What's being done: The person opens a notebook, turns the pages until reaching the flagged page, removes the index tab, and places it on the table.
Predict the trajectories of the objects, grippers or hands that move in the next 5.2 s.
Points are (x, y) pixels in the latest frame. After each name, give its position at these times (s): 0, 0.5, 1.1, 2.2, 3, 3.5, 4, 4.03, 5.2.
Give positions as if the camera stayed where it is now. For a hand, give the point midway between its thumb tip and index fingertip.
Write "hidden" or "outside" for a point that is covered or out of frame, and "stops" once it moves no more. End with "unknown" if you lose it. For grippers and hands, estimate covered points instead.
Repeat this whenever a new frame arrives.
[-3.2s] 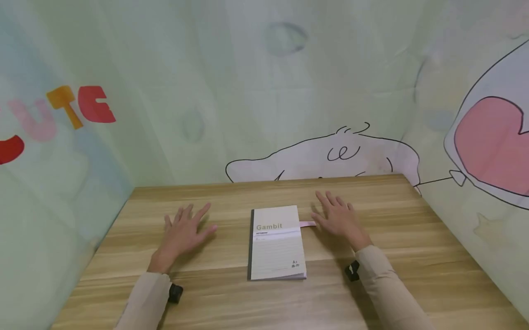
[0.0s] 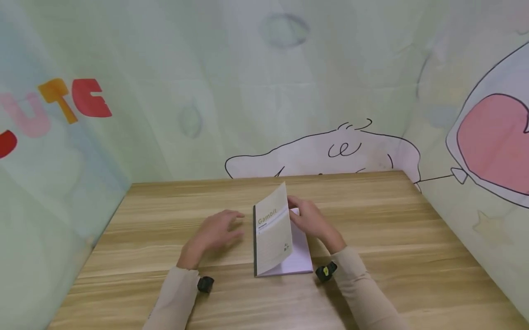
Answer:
white Gambit notebook: (279, 236) (276, 238) (267, 238) (254, 239) (260, 240) (265, 239) stops
left hand: (235, 221) (223, 213) (218, 211) (208, 216) (214, 233) (219, 235) stops
right hand: (272, 204) (260, 204) (245, 212) (239, 241) (262, 240) (278, 233) (286, 227) (286, 227) (293, 209)

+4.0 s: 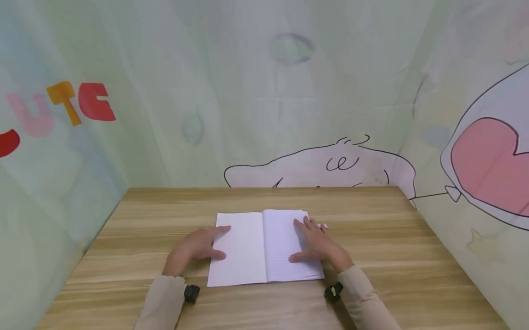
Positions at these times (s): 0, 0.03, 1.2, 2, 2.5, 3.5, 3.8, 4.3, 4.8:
left hand: (219, 241) (219, 241) (219, 241) (219, 241) (218, 242) (217, 242) (217, 240) (222, 229) (223, 231)
right hand: (283, 237) (283, 237) (290, 219) (287, 216) (281, 211) (255, 215) (248, 218) (231, 227) (221, 235)

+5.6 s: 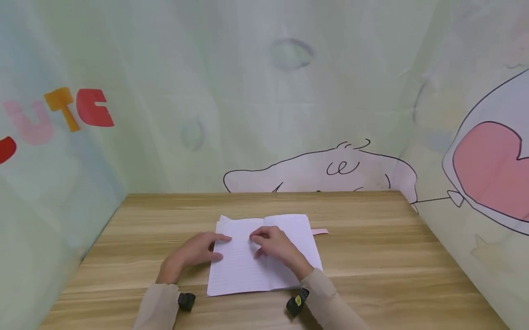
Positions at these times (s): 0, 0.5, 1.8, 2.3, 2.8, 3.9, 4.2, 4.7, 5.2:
right hand: (241, 237) (261, 232) (288, 239) (289, 241) (286, 243) (294, 221) (295, 220) (290, 224) (278, 219)

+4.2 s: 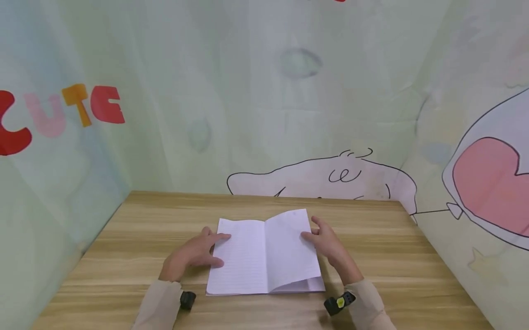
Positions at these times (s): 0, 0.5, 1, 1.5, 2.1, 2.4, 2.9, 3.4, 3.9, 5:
left hand: (218, 249) (218, 248) (218, 248) (220, 248) (218, 248) (219, 243) (229, 234) (220, 243) stops
right hand: (297, 224) (291, 228) (280, 222) (266, 223) (248, 232) (241, 235) (229, 242) (236, 242) (260, 240) (287, 247)

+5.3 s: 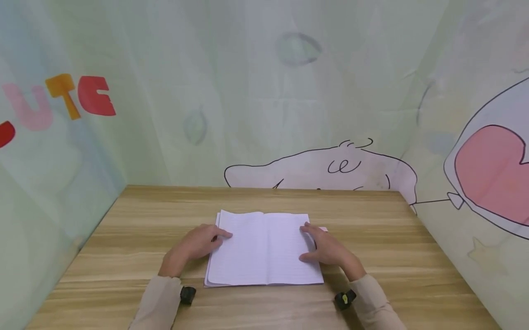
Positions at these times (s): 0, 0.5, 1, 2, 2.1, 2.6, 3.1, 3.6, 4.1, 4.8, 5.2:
right hand: (290, 240) (291, 241) (289, 242) (297, 228) (296, 229) (293, 227) (286, 221) (268, 217) (254, 223) (232, 236) (229, 240)

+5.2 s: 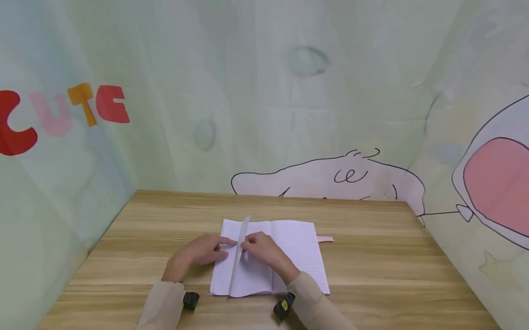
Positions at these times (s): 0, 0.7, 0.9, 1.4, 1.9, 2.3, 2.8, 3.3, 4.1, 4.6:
left hand: (223, 248) (231, 240) (230, 242) (226, 249) stops
right hand: (235, 246) (228, 246) (226, 248) (232, 254) (253, 249) (269, 242) (289, 240) (296, 247) (292, 247) (296, 232)

